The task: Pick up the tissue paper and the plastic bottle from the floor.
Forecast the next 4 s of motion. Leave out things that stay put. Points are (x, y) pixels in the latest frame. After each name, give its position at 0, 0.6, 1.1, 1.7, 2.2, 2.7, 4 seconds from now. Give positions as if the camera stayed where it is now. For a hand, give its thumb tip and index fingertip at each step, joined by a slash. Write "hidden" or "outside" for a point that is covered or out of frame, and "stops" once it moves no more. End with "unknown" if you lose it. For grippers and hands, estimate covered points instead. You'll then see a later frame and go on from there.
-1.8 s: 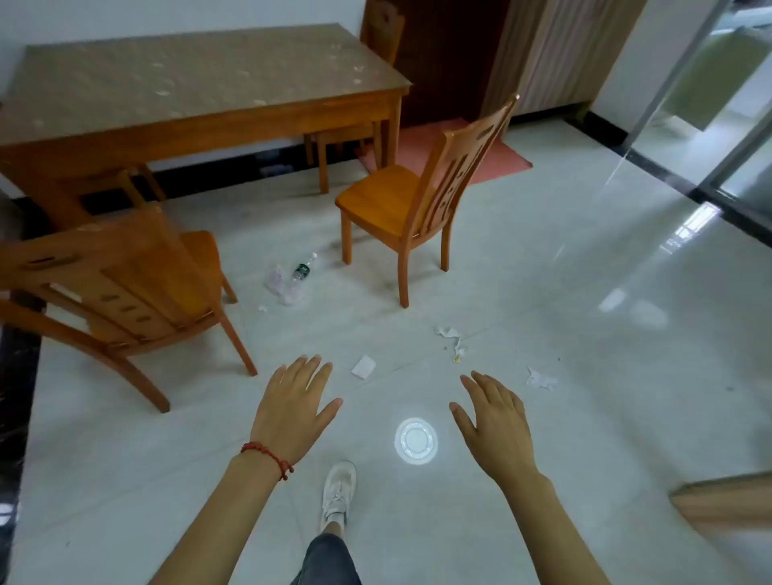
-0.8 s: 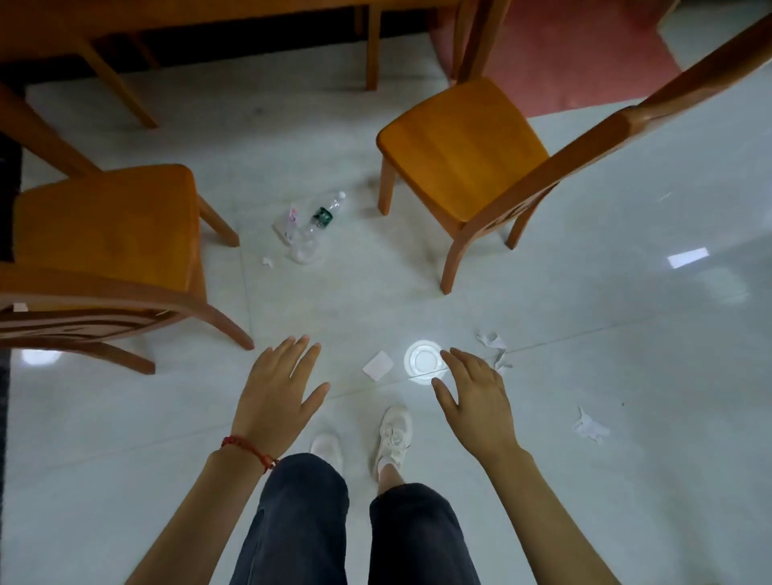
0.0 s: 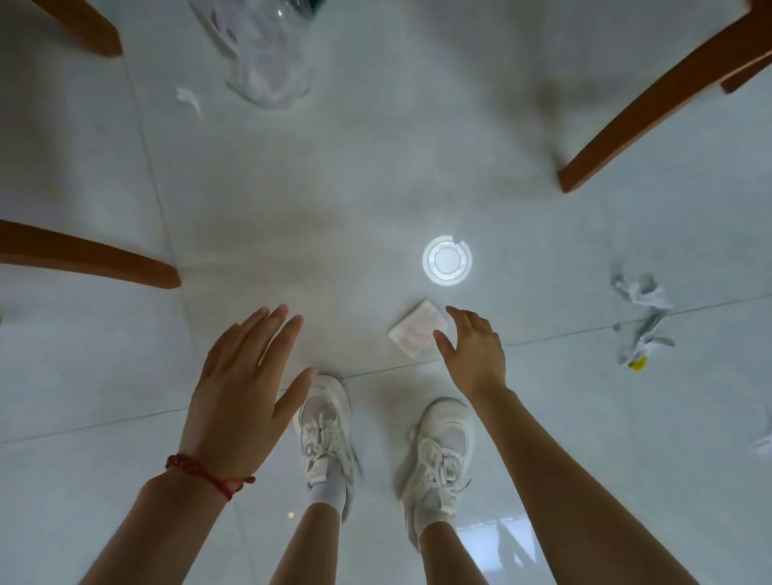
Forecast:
folded white tissue: (417, 329) (405, 325) (373, 230) outside outside (261, 10) hidden
left hand: (313, 360)/(293, 320) (312, 343)/(295, 322) (183, 272)/(177, 246) outside (143, 41)/(118, 18) (190, 93)/(190, 82) unknown
right hand: (438, 328)/(450, 305) (416, 324)/(419, 317) (388, 222)/(394, 218) outside outside (264, 1)/(269, 0) unknown

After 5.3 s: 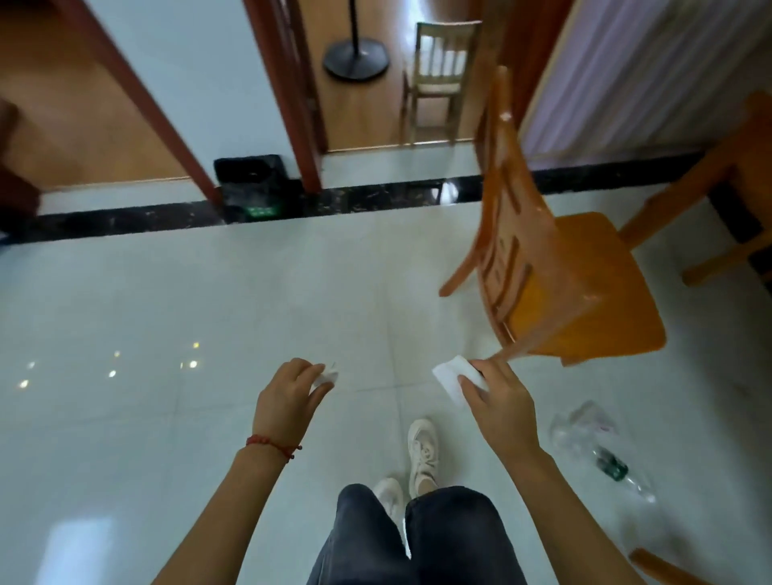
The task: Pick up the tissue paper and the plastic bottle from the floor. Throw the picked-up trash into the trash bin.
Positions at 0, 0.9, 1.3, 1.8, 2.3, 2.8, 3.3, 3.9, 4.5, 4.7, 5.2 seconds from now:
folded white tissue: (456, 378) (283, 167) (213, 89) (213, 58) (230, 100) (239, 114) (235, 127) (224, 138) (204, 96) (204, 96) hidden
small crumpled tissue scrap: (326, 378) (194, 209) (139, 123) (156, 81) (199, 114) (223, 132) (228, 134) hidden hidden hidden hidden
left hand: (325, 395)/(319, 378) (200, 221)/(189, 209) (144, 134)/(134, 121) (158, 82)/(153, 82) (201, 117)/(197, 116) (223, 137)/(220, 134) (212, 139)/(207, 140) (199, 146)/(193, 149) (171, 95)/(164, 100) (163, 68)/(158, 77) (177, 24)/(183, 30)
right hand: (464, 379)/(469, 367) (299, 179)/(298, 168) (231, 102)/(234, 92) (226, 72)/(229, 66) (239, 109)/(243, 106) (248, 122)/(252, 122) (242, 134)/(246, 134) (233, 137)/(240, 127) (221, 85)/(237, 82) (219, 61)/(238, 60) (236, 39)/(262, 42)

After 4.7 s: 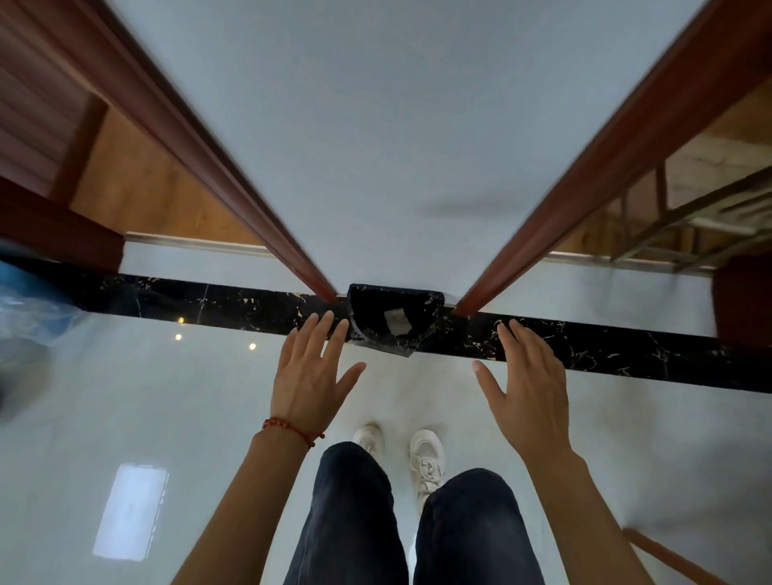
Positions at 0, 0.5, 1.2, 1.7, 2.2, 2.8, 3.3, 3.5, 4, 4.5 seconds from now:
left hand: (363, 358)/(338, 333) (448, 374)/(434, 327) outside unknown
right hand: (477, 359)/(501, 332) (590, 450)/(636, 438) outside unknown

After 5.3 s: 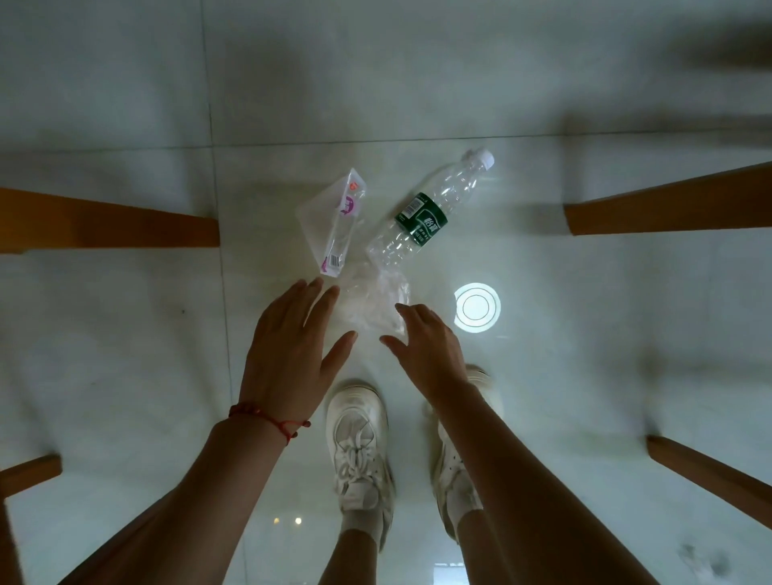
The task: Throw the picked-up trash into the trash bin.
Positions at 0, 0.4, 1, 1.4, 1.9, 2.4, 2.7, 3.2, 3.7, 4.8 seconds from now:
clear plastic bottle with green label: (421, 218) (421, 218) (421, 218) (442, 223) (438, 258) outside hidden hidden hidden hidden
crumpled clear plastic bag: (374, 300) (378, 308) (524, 283) (516, 268) (528, 276) (676, 440) hidden hidden hidden hidden
left hand: (358, 316)/(329, 295) (347, 338)/(320, 315) (455, 231)/(426, 198) (458, 221)/(426, 169) (463, 261)/(432, 195) unknown
right hand: (385, 333)/(401, 304) (415, 321)/(409, 317) (562, 305)/(558, 301) (567, 296)/(565, 289) (585, 314)/(584, 307) outside unknown

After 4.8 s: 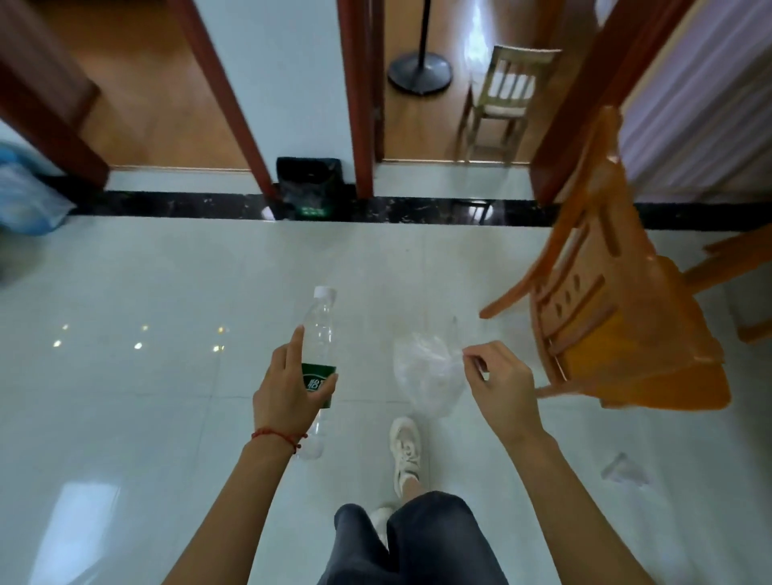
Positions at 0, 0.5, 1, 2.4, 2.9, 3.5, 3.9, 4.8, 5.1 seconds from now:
clear plastic bottle with green label: (316, 378) (275, 275) (235, 172) (268, 174) (273, 182) (301, 177) (319, 174) stops
crumpled clear plastic bag: (429, 372) (367, 238) (312, 134) (292, 130) (291, 137) (291, 137) (291, 137) (291, 137) hidden
left hand: (336, 375)/(300, 327) (286, 256)/(245, 223) (240, 147)/(211, 119) (271, 152)/(258, 138) (274, 159)/(264, 144) (296, 158)/(293, 146) (282, 151)/(274, 141) (252, 65)/(250, 67) (258, 53)/(263, 56)
right hand: (471, 362)/(470, 356) (396, 229)/(393, 223) (333, 140)/(330, 132) (303, 134)/(303, 135) (303, 141)/(311, 141) (313, 145)/(321, 144) (310, 138)/(319, 137) (313, 72)/(330, 73) (317, 75)/(338, 79)

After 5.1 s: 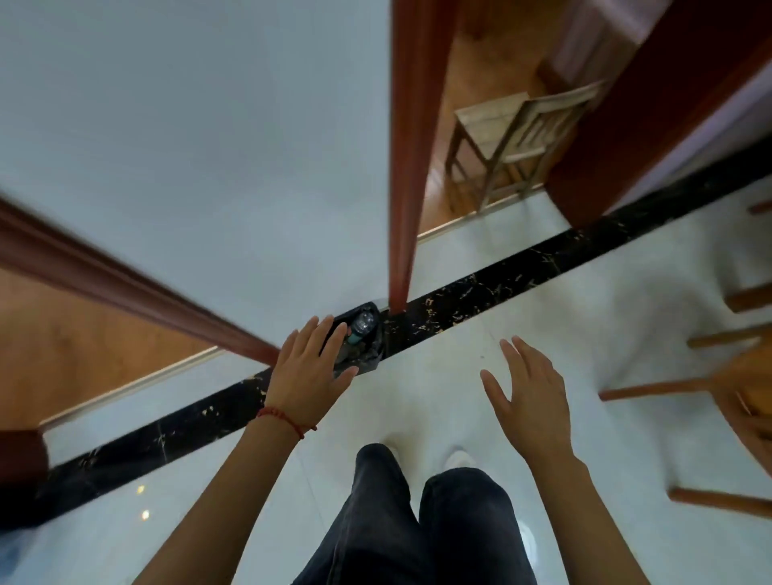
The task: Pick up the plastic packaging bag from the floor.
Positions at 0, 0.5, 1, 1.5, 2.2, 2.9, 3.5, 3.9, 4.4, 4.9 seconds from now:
left hand: (353, 366)/(335, 339) (611, 475)/(558, 420) outside outside outside outside outside outside outside outside
right hand: (485, 371)/(504, 348) outside outside outside outside outside outside outside outside outside

